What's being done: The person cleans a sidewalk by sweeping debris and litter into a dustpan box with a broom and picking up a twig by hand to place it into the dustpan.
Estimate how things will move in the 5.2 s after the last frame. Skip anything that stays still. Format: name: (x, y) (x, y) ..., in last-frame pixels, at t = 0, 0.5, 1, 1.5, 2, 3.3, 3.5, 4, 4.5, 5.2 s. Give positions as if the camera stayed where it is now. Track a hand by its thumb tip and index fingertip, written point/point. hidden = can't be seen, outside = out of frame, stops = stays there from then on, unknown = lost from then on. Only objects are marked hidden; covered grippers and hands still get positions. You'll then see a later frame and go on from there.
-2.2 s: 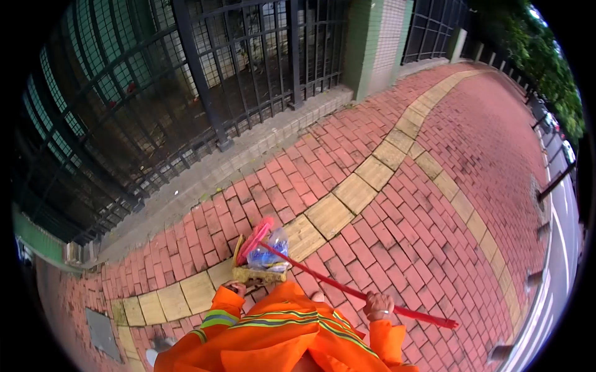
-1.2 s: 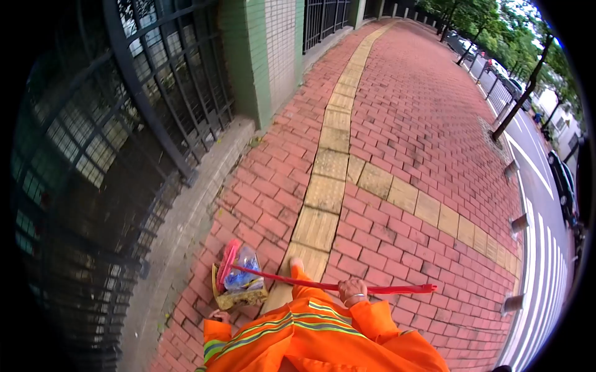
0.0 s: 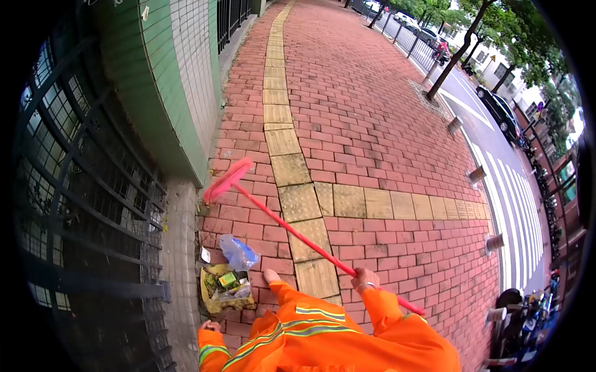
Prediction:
red broom: (291, 230) (263, 173) (251, 197) (244, 211) (234, 206) (228, 286) (236, 286) (252, 190) (264, 309) (229, 316)
yellow long-handled dustpan box: (226, 286) (214, 267) (211, 267) (209, 269) (208, 276) (208, 304) (207, 300) (213, 289) (208, 314) (202, 331)
clear and blue plastic bag: (238, 252) (238, 252) (238, 252) (238, 252) (238, 252) (238, 252) (238, 252) (238, 252) (222, 291) (188, 347)
small white paper scrap: (206, 255) (206, 255) (206, 255) (206, 255) (206, 255) (186, 293) (194, 286) (202, 276) (201, 297) (191, 316)
left hand: (209, 320)/(209, 325) (210, 314)/(211, 317) (207, 313)/(208, 316) (208, 313)/(210, 315) (205, 317)/(206, 322) (216, 336)/(215, 340) (212, 336)/(211, 340) (215, 340)/(216, 342) (208, 345)/(207, 348) (207, 359)/(205, 362)
right hand: (355, 276)/(354, 272) (268, 192)/(269, 190) (301, 231)/(297, 221) (292, 240)/(279, 225) (258, 236)/(252, 220) (290, 322)/(273, 307) (316, 332)/(304, 317) (271, 219)/(267, 212) (304, 361)/(299, 343) (269, 359)/(258, 343)

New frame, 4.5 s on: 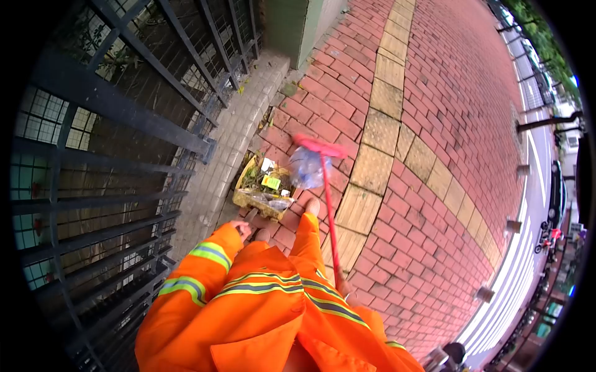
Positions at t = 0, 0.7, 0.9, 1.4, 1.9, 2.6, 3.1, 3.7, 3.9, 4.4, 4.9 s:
red broom: (330, 209) (298, 199) (288, 202) (297, 238) (291, 271) (313, 164) (280, 259) (316, 287) (341, 289) (434, 275) (486, 245)
yellow long-handled dustpan box: (265, 188) (247, 205) (240, 215) (240, 217) (238, 216) (243, 207) (247, 214) (261, 221) (269, 225) (352, 210) (435, 183)
clear and blue plastic bag: (308, 167) (257, 217) (257, 217) (257, 217) (248, 214) (259, 152) (240, 200) (256, 197) (265, 198) (348, 173) (433, 163)
small white paper scrap: (268, 166) (260, 170) (249, 179) (251, 186) (252, 185) hidden hidden hidden hidden hidden hidden
left hand: (244, 224)/(240, 227) (231, 241)/(227, 243) (225, 236)/(223, 239) (229, 249)/(225, 252) (229, 251)/(225, 254) (229, 252)/(225, 255) (227, 249)/(228, 262) (247, 257)/(240, 259) (270, 253)/(262, 254) (347, 231)/(338, 231) (412, 196)/(406, 196)
right hand: (337, 284)/(343, 262) (310, 267)/(311, 243) (301, 262)/(301, 239) (316, 338)/(323, 316) (294, 346)/(299, 330) (308, 209)/(315, 189) (309, 334)/(308, 313) (330, 335)/(333, 319) (358, 330)/(355, 318) (436, 302)/(433, 301) (483, 281)/(479, 283)

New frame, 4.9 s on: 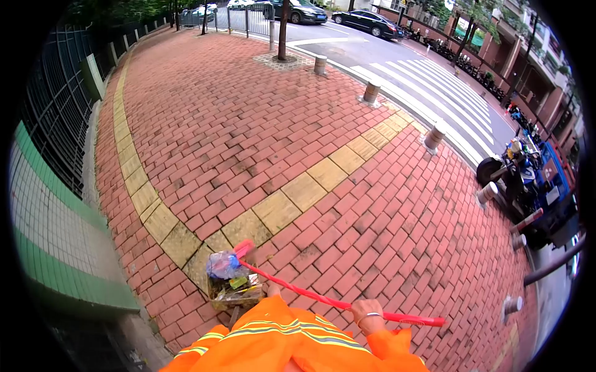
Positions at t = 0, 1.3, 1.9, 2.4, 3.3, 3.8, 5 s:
red broom: (303, 292) (323, 105) (325, 83) (341, 71) (333, 67) (315, 51) (309, 41)
yellow long-handled dustpan box: (235, 287) (279, 133) (293, 96) (305, 75) (305, 63) (298, 58) (286, 52)
clear and blue plastic bag: (223, 266) (268, 132) (287, 94) (291, 71) (290, 64) (284, 60) (275, 53)
left hand: (233, 329)/(232, 333) (277, 159)/(276, 160) (294, 117)/(294, 117) (307, 88)/(307, 88) (318, 70)/(317, 72) (316, 62)/(316, 64) (305, 50)/(306, 51)
right hand: (356, 309)/(358, 312) (368, 113)/(368, 114) (367, 95)/(368, 97) (361, 83)/(362, 84) (356, 72)/(358, 74) (332, 54)/(332, 55) (324, 35)/(321, 36)

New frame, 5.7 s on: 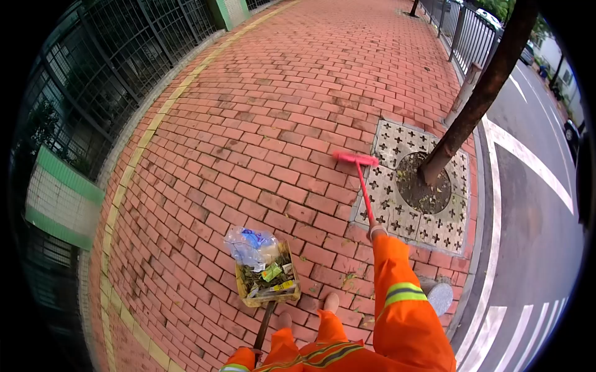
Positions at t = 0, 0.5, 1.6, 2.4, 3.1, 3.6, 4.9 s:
red broom: (366, 197) (366, 322) (390, 299) (424, 280) (378, 326) (367, 356) outside
yellow long-handled dustpan box: (267, 275) (284, 273) (304, 271) (307, 281) (302, 296) (294, 308) (314, 297)
clear and blue plastic bag: (251, 247) (281, 245) (303, 243) (307, 254) (303, 270) (297, 282) (316, 268)
left hand: (261, 350)/(259, 355) (266, 328)/(263, 332) (257, 316)/(254, 310) (250, 309)/(249, 310) (247, 307)/(248, 310) (247, 314)/(248, 316) (252, 297)/(254, 301)
right hand: (371, 236)/(373, 225) outside outside/(379, 368) (402, 319)/(410, 308) outside/(363, 360) outside outside

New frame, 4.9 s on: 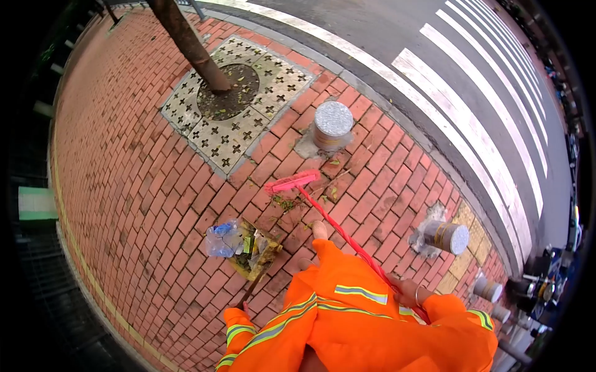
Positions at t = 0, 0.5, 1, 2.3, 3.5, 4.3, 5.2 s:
red broom: (340, 231) (347, 259) (387, 260) (352, 318) (276, 317) (301, 314) (331, 319)
yellow long-handled dustpan box: (252, 249) (256, 260) (259, 267) (246, 281) (235, 292) (245, 290) (252, 285)
clear and blue plastic bag: (223, 239) (227, 252) (233, 260) (219, 277) (215, 274) (207, 190) (207, 190)
long thin twig: (328, 183) (340, 200) (339, 243) (300, 286) (298, 274) stops
left hand: (233, 303)/(237, 303) (236, 297)/(240, 298) (239, 301)/(245, 300) (237, 309)/(240, 310) (225, 342)/(222, 332) (217, 318)/(219, 314) (197, 316)/(192, 311)
right hand: (393, 290)/(384, 270) (374, 314)/(371, 298) (390, 318)/(394, 302) (342, 358)/(350, 345) (325, 363)/(318, 347) (325, 364)/(325, 350) (324, 371)/(334, 358)

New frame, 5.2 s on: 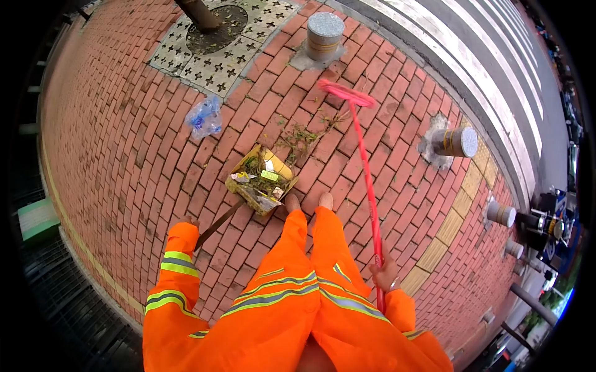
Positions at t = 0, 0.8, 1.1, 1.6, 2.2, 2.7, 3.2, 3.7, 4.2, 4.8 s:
red broom: (368, 179) (380, 168) (380, 168) (375, 175) (358, 152) (335, 197) (271, 219) (256, 250) (266, 255) (259, 248)
yellow long-handled dustpan box: (262, 179) (276, 165) (276, 165) (276, 165) (264, 179) (257, 182) (252, 185) (251, 191) (251, 191) (240, 199)
long thin twig: (319, 135) (340, 119) (344, 121) (317, 99) (197, 221) (167, 235) (180, 244) (186, 232) (180, 257) (165, 256)
left hand: (196, 221)/(191, 218) (321, 144)/(319, 139) (316, 147)/(316, 146) (296, 124)/(295, 122) (177, 258)/(181, 254) (186, 248)/(191, 245) (194, 229)/(200, 227) (205, 225)/(211, 223) (197, 235)/(203, 234) (187, 244)/(193, 243)
right hand: (373, 266)/(381, 242) (359, 234)/(370, 227) (359, 231)/(371, 224) (369, 261)/(375, 245) (368, 210)/(369, 191) (334, 259)/(342, 240) (274, 284)/(281, 265) (276, 330)/(282, 311) (301, 344)/(301, 323) (289, 317)/(291, 297)

